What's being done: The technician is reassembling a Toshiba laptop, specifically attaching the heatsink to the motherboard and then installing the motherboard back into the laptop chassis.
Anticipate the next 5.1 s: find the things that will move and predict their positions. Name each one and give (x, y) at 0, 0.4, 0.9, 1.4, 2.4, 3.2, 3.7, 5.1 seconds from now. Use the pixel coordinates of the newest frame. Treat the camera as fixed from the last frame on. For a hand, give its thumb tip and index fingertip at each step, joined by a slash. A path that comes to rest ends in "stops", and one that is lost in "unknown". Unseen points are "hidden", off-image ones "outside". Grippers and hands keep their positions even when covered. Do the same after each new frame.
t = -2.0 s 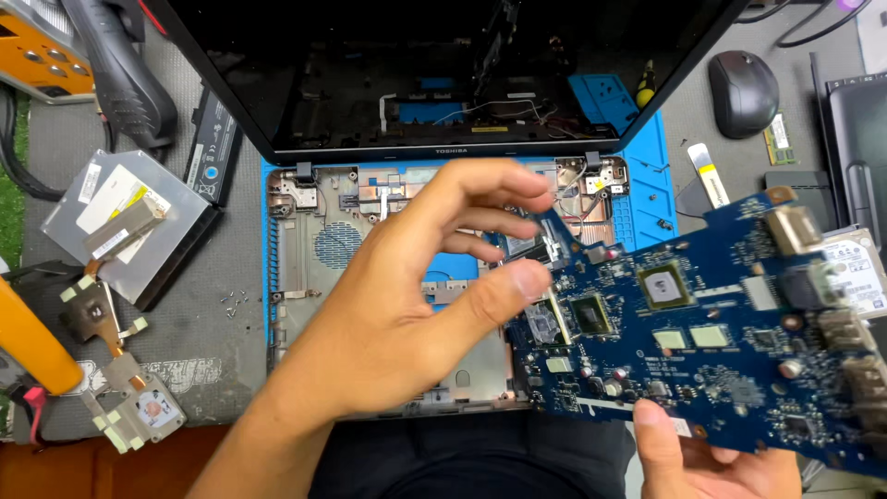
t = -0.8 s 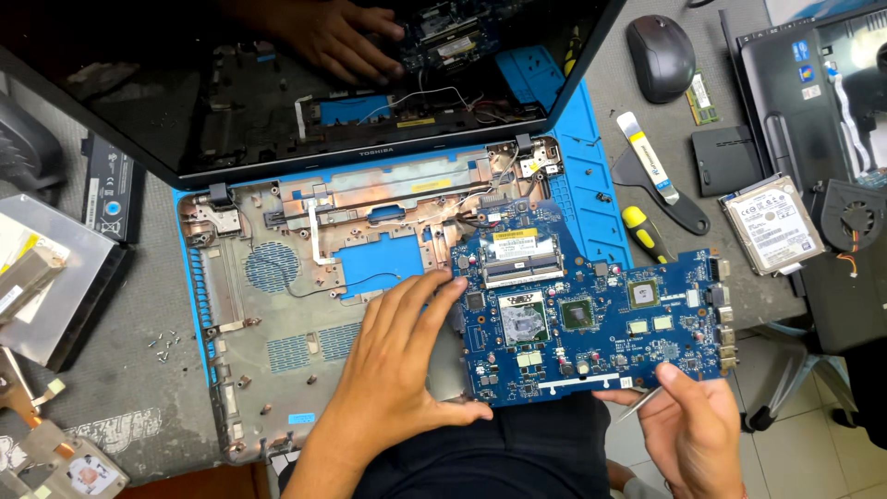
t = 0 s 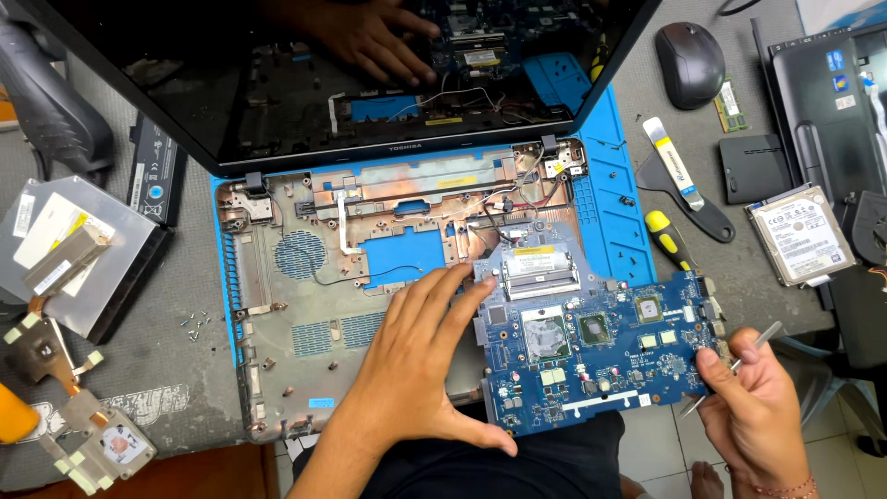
blue laptop motherboard: (596, 333) (562, 318) (559, 318) (573, 314) (543, 310) stops
metal tweezers: (733, 367) (712, 341) (733, 349) (770, 265) hidden hidden hidden (735, 242)
left hand: (513, 454)/(491, 283) (501, 366)/(454, 265) (483, 335)/(446, 268) (480, 328)/(445, 263) (397, 328)/(380, 284) (342, 362)/(324, 314) (329, 374)/(318, 340) (306, 425)/(281, 409)
right hand: (709, 354)/(746, 359) (672, 333)/(714, 337) (664, 340)/(717, 362) (770, 278)/(761, 256) (351, 402)/(333, 362) (231, 412)/(173, 406) (87, 360)/(65, 366) unknown

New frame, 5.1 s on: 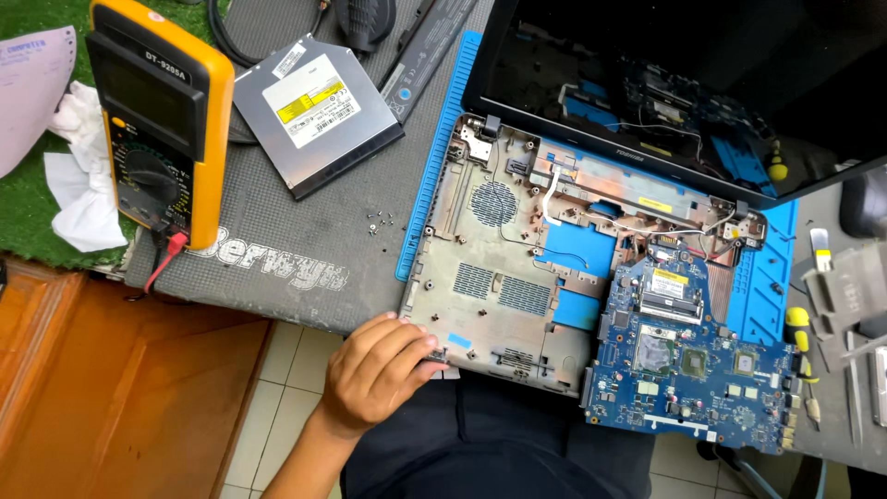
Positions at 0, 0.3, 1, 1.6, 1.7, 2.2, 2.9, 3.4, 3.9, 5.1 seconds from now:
heatsink with copper pipe: hidden (870, 283) (816, 371) (751, 370) (748, 372) (727, 364) (734, 362) stops
left hand: (445, 364)/(431, 340) (423, 359)/(439, 349) (438, 381)/(425, 336) (654, 363)/(650, 313) (670, 384)/(669, 323) (667, 400)/(675, 315) (679, 401)/(679, 319) (667, 394)/(671, 322) (684, 393)/(680, 329) (676, 396)/(671, 355)

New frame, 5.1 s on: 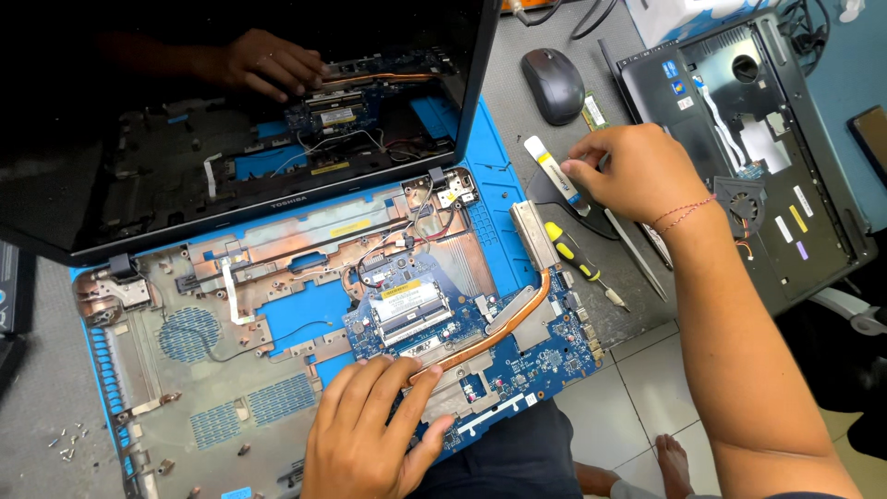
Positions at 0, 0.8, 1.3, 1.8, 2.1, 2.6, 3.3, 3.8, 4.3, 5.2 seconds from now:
blue laptop motherboard: (468, 352) (468, 352) (482, 354) (486, 364) stops
heatsink with copper pipe: (496, 337) (496, 336) (510, 340) (517, 354) (508, 355) (506, 354) (507, 354) (504, 357) (492, 366) (492, 366)
yellow and black screwdriver: (575, 258) (642, 185) (567, 222) (593, 256) (604, 245) (587, 194) (577, 198) (574, 215) (443, 383) (456, 403)
small black screws: hidden hidden hidden hidden hidden hidden (511, 182) (510, 193) (376, 378) (378, 392)
left hand: (451, 417)/(434, 374) (457, 419)/(435, 368) (453, 416)/(432, 369) (448, 418)/(438, 377) (446, 421)/(437, 380) (446, 423)/(435, 381) (441, 420)/(431, 377) (434, 424)/(427, 379) (370, 401)/(350, 386) (357, 410)/(317, 405)
right hand: (571, 167)/(572, 166) (645, 218)/(645, 214) (551, 263)/(587, 259) (567, 290)/(604, 294) (595, 260)/(615, 279) (589, 210)/(595, 189) (590, 198)/(579, 192) (593, 207)/(575, 209) (484, 360)/(469, 358) (504, 372)/(488, 374)

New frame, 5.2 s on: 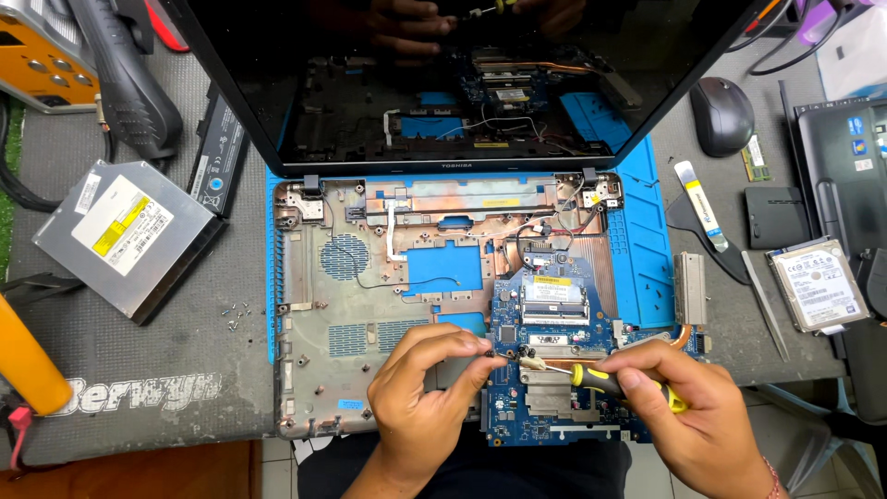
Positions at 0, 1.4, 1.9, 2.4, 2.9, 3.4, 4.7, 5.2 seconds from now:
yellow and black screwdriver: (607, 383) (629, 338) (602, 353) (599, 358) (612, 374) (597, 369) (602, 389) (596, 388)
small black screws: (510, 355) (544, 347) (534, 346) hidden hidden hidden hidden hidden
left hand: (503, 362)/(475, 346) (539, 378)/(513, 323) (539, 379)/(515, 325) (516, 361)/(519, 336) (592, 364)/(665, 365) (658, 446)/(665, 343) (649, 438)/(681, 346) (584, 383)/(672, 344)
right hand: (628, 374)/(606, 372) (624, 352)/(626, 321) (582, 372)/(602, 338) (536, 374)/(572, 342) (560, 359)/(571, 344) (560, 382)/(609, 370) (563, 377)/(625, 381) (576, 384)/(608, 380)

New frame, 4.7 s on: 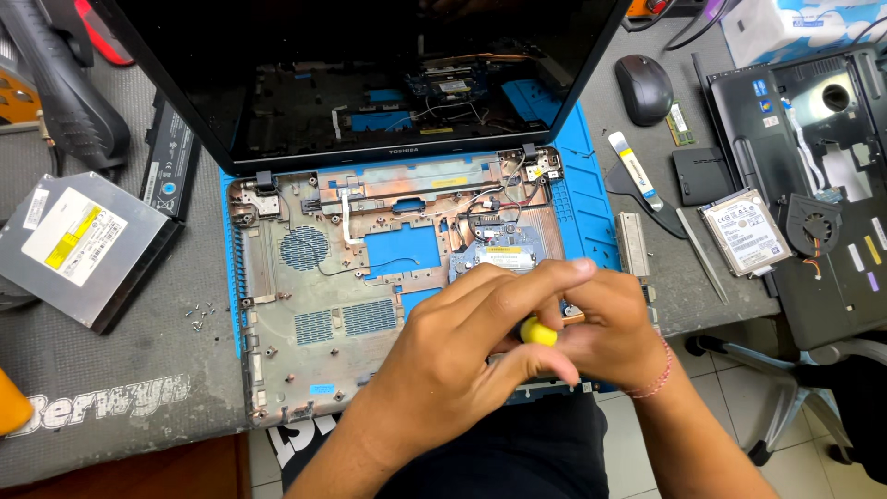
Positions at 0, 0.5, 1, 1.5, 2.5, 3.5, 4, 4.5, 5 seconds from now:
yellow and black screwdriver: (538, 331) (533, 331) (529, 305) (619, 291) (663, 338) (637, 363) (671, 269) (623, 286) (592, 310)
small black screws: hidden hidden hidden (506, 313) (526, 347) (512, 365) (569, 288) (547, 308) hidden
left hand: (575, 362)/(580, 266) (517, 323)/(574, 267) (567, 373)/(546, 270) (509, 325)/(495, 306) (510, 359)/(486, 350) (543, 396)/(510, 352) (550, 391)/(507, 301) (540, 347)/(521, 309) (554, 329)/(551, 302)
right hand: (511, 332)/(566, 328) (523, 338)/(551, 330) (505, 325)/(521, 300) (584, 307)/(592, 284) (630, 350)/(642, 321) (604, 381)/(615, 347) (660, 277)/(653, 253) (589, 309)/(604, 272) (556, 329)/(573, 297)

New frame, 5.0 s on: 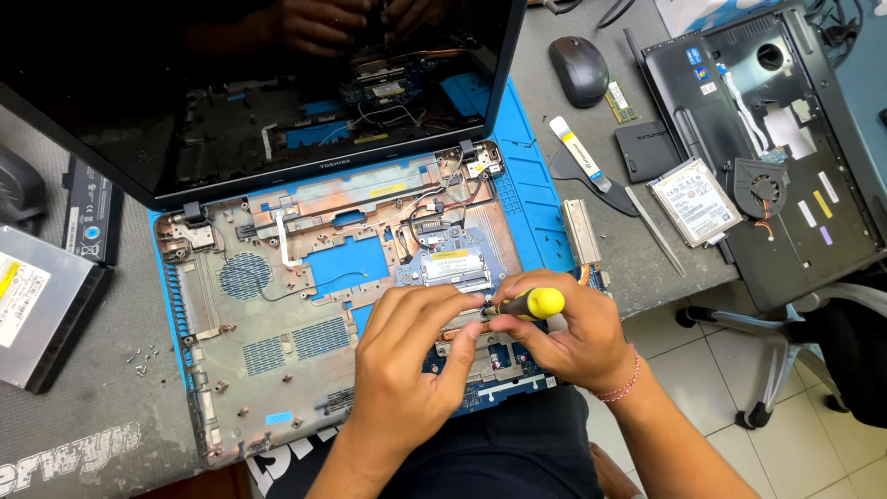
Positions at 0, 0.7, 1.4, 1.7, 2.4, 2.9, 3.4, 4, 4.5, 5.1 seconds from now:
yellow and black screwdriver: (532, 304) (553, 305) (546, 305) (542, 305) (527, 316) (533, 309) (509, 307) (577, 322) (562, 362) (496, 379)
small black screws: hidden hidden hidden hidden hidden hidden hidden hidden (394, 344) (334, 360)
left hand: (487, 330)/(481, 303) (550, 309)/(584, 274) (531, 320)/(576, 249) (525, 323)/(576, 245) (567, 336)/(560, 230) (517, 303)/(569, 246) (534, 320)/(525, 231) (473, 332)/(469, 323) (357, 343)/(369, 323) (324, 358)/(345, 339)
right hand: (499, 327)/(513, 293) (515, 318)/(545, 310) (515, 323)/(538, 312) (508, 326)/(518, 303) (499, 332)/(518, 299) (521, 323)/(536, 318) (509, 330)/(510, 290) (544, 331)/(584, 301) (525, 362)/(589, 334) (454, 376)/(513, 349)

